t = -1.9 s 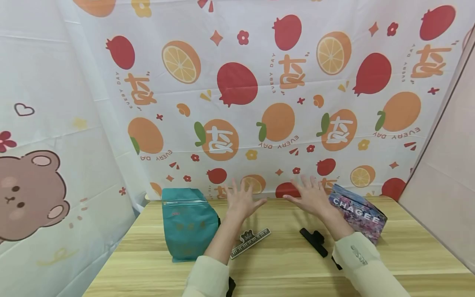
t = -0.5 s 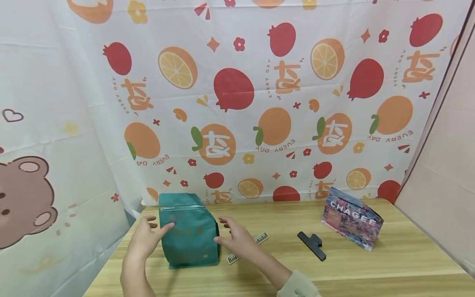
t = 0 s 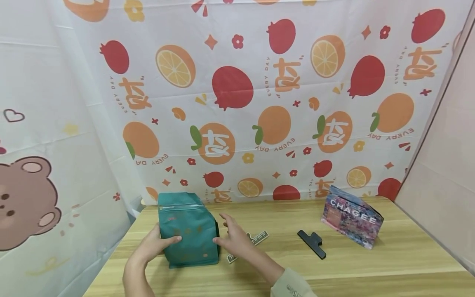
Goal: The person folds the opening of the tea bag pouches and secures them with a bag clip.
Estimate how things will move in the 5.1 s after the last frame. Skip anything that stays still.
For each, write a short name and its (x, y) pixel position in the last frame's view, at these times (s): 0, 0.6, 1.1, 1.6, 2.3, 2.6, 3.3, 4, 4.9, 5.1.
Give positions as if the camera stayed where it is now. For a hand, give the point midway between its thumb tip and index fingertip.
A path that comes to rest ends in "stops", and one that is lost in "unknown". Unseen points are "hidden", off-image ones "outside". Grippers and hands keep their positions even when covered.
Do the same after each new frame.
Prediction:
teal tea pouch: (189, 231) (194, 231) (203, 228) stops
left hand: (162, 228) (169, 228) (178, 226) (171, 216) (205, 194) (205, 199) (203, 204) stops
right hand: (203, 226) (205, 230) (214, 228) (215, 224) (213, 207) (210, 208) (208, 209) (207, 210) stops

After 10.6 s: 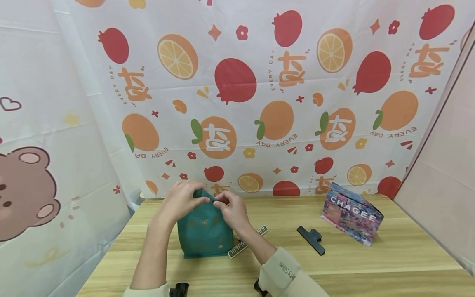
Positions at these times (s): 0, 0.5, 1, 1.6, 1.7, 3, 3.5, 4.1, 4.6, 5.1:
right hand: (201, 201) (201, 202) (210, 209) (210, 212) (210, 212) (202, 203) stops

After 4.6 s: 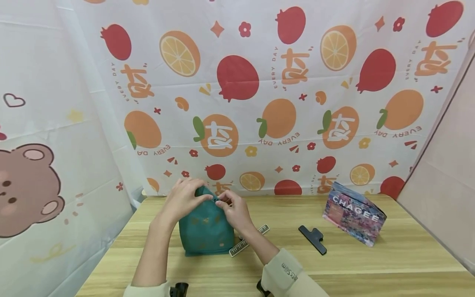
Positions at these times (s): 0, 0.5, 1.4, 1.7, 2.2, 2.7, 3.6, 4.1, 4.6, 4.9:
right hand: (203, 202) (203, 201) (200, 200) (199, 200) (200, 200) (205, 205) (208, 208) (209, 210) (211, 211) (212, 213)

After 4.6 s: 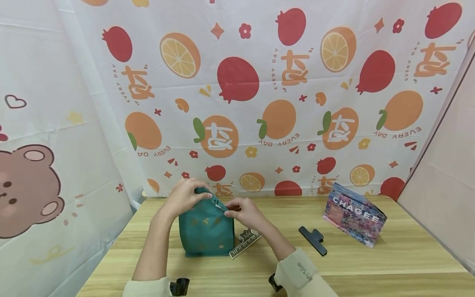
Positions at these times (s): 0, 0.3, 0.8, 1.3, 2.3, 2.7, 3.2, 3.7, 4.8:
right hand: (211, 212) (212, 213) (211, 212) (208, 210) (202, 204) (202, 201) stops

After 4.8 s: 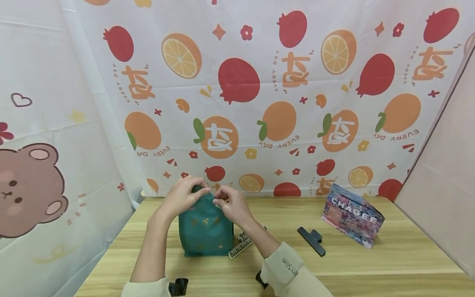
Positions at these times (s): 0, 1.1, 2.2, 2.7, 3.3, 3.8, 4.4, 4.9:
piano keyboard bag clip: (247, 241) (247, 241) (247, 241) (247, 241) (247, 241) (249, 241) (249, 240) (253, 230)
right hand: (201, 200) (201, 200) (203, 204) (222, 207) (229, 232) (231, 236) (236, 236) (241, 227)

